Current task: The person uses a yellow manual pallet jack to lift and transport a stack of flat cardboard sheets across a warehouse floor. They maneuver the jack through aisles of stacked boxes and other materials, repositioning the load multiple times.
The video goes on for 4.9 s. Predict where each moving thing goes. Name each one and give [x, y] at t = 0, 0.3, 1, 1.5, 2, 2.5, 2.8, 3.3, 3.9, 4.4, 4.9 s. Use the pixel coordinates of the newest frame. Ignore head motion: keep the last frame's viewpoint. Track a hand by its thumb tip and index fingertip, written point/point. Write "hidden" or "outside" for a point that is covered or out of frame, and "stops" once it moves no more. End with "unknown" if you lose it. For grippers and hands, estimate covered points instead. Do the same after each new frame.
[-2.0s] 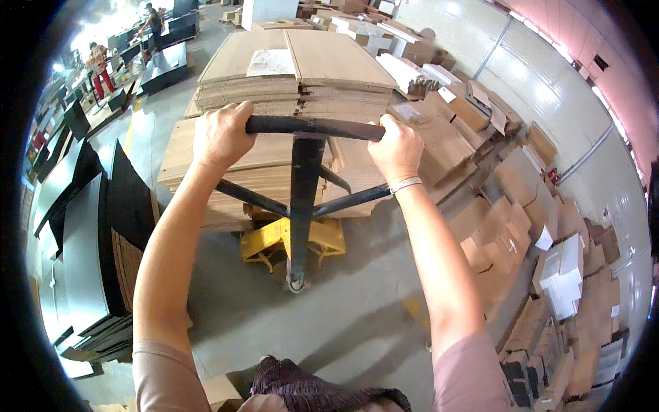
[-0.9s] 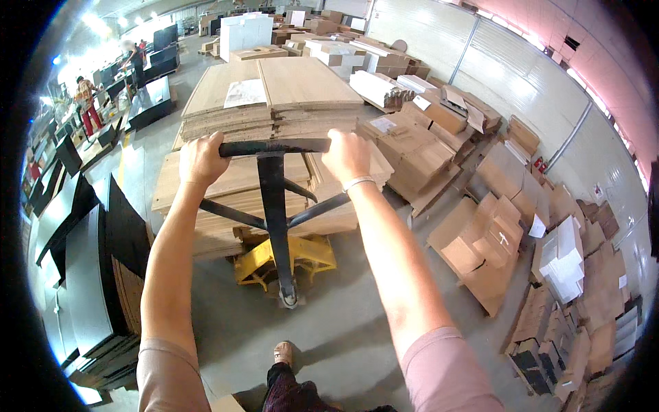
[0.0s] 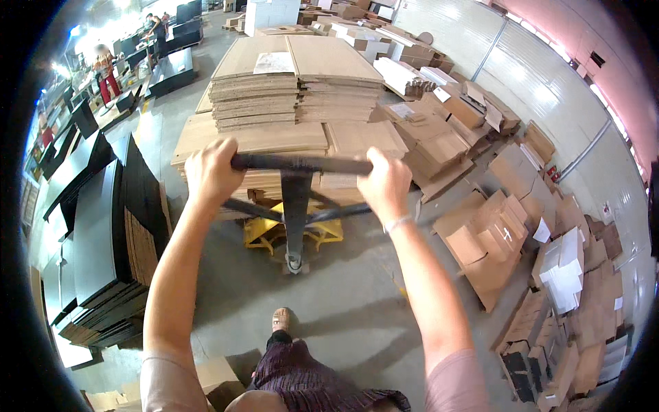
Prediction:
yellow manual pallet jack: [295, 220] [298, 192] [300, 190] [270, 196] [232, 199] [259, 202] [288, 226] [288, 226] [288, 226] [295, 219] [298, 219]
left hand: [237, 161]/[230, 157] [254, 104]/[247, 100] [257, 100]/[250, 95] [269, 104]/[267, 96] [221, 212]/[219, 196] [165, 231]/[166, 235] [141, 202]/[141, 202] [124, 191]/[123, 189] [124, 192]/[125, 187] [179, 151]/[182, 147] [279, 104]/[263, 99]
right hand: [362, 168]/[367, 165] [352, 109]/[357, 109] [352, 108]/[354, 104] [365, 107]/[368, 103] [340, 113]/[334, 102] [384, 134]/[390, 136] [328, 106]/[326, 117] [205, 178]/[215, 181] [189, 180]/[195, 183] [325, 122]/[329, 110] [318, 127]/[342, 109]

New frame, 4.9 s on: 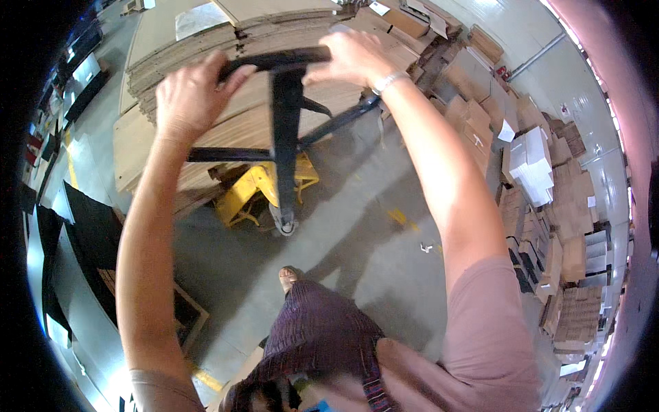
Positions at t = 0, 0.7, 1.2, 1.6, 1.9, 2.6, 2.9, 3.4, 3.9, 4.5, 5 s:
yellow manual pallet jack: [274, 180] [271, 184] [270, 180] [271, 179] [271, 181] [271, 183] [274, 190] [279, 196] [282, 204] [316, 237] [324, 267]
left hand: [249, 69]/[218, 67] [241, 66]/[210, 57] [246, 69]/[212, 70] [242, 72]/[213, 72] [246, 75]/[217, 74] [263, 94]/[226, 95] [269, 145]/[227, 141] [322, 348]/[313, 355] [387, 382]/[388, 381] [417, 381]/[423, 395] [382, 370]/[391, 374]
right hand: [304, 83]/[326, 53] [302, 78]/[326, 49] [297, 84]/[328, 57] [303, 87]/[327, 62] [309, 89]/[333, 64] [328, 106]/[351, 82] [343, 144]/[369, 116] [422, 306]/[424, 285] [440, 336]/[441, 328] [489, 310]/[498, 307] [485, 304]/[500, 299]

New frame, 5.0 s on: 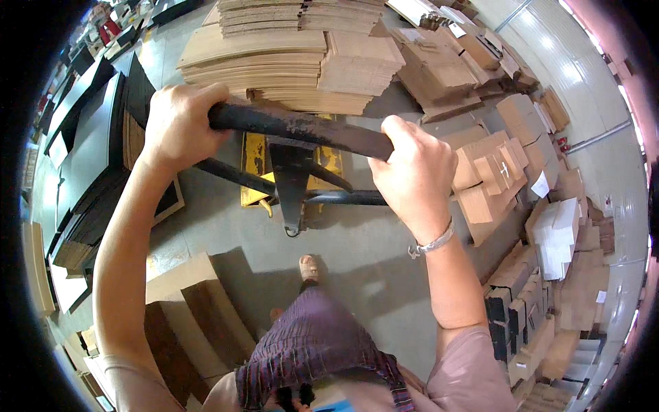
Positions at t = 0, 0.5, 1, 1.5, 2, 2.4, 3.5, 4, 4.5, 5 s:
yellow manual pallet jack: [290, 185] [247, 238] [245, 215] [287, 167] [340, 117] [345, 90] [323, 51] [314, 45] [310, 48] [333, 72]
left hand: [215, 122]/[213, 107] [206, 134]/[189, 120] [238, 86]/[228, 75] [283, 58]/[276, 50] [299, 39]/[287, 32] [295, 21]/[285, 17] outside outside outside [274, 58]/[271, 49]
right hand: [370, 149]/[387, 139] [337, 219]/[351, 216] [349, 181]/[358, 183] [406, 108]/[412, 105] [401, 55]/[399, 44] [385, 28]/[382, 23] outside outside [361, 1]/outside [385, 60]/[382, 58]

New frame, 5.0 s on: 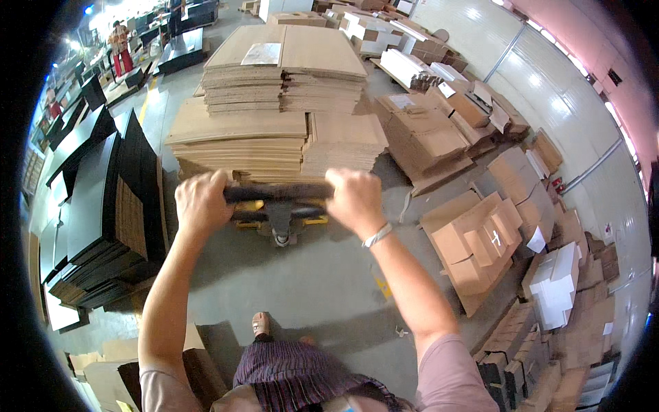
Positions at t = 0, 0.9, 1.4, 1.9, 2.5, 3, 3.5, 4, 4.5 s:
yellow manual pallet jack: [280, 211] [316, 330] [352, 386] outside outside outside outside outside outside
left hand: [224, 194]/[218, 187] [263, 392]/[254, 400] outside outside outside outside outside outside outside
right hand: [337, 188]/[334, 186] [350, 388]/[352, 389] outside outside outside outside outside outside outside

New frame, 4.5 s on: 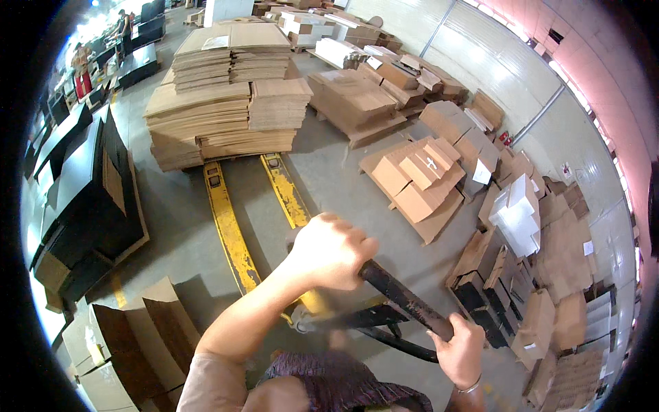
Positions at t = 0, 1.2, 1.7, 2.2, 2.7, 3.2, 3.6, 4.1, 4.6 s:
yellow manual pallet jack: [297, 297] [386, 211] [385, 179] [352, 138] [310, 119] [288, 104] [285, 93] [274, 110] [255, 117]
left hand: [356, 268]/[357, 255] [387, 199]/[386, 189] [370, 164]/[367, 155] [318, 128]/[315, 120] [263, 99]/[257, 95] [223, 89]/[218, 86] [216, 94]/[215, 87] [212, 89]/[208, 83] [202, 85]/[197, 80]
right hand: [431, 335]/[449, 330] [446, 182]/[446, 178] [409, 132]/[407, 131] [358, 102]/[357, 100] [300, 75]/[297, 74] [266, 66]/[265, 66] stops

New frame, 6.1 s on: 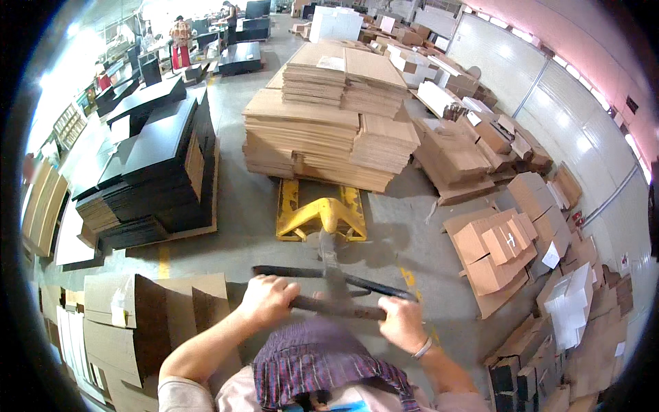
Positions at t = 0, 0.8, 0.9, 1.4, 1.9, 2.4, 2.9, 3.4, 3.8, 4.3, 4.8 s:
yellow manual pallet jack: [325, 216] [297, 281] [310, 277] [358, 247] [368, 219] [338, 180] [316, 157] [313, 127] [314, 115] [310, 112] [313, 106]
left hand: [288, 301]/[288, 295] [274, 240]/[272, 227] [284, 217]/[283, 203] [294, 264]/[279, 266] [288, 233]/[277, 238] [286, 154]/[280, 144] [296, 107]/[292, 102] [298, 89]/[296, 87] [300, 83]/[297, 79] [302, 75]/[301, 72] [302, 69]/[301, 68]
right hand: [381, 316]/[385, 311] [392, 276]/[395, 268] [399, 247]/[402, 241] [415, 271]/[419, 262] [411, 243]/[411, 234] [383, 161]/[383, 155] [367, 118]/[369, 114] [358, 98]/[361, 96] [354, 90]/[358, 87] [355, 79]/[355, 76] [353, 76]/[354, 73]

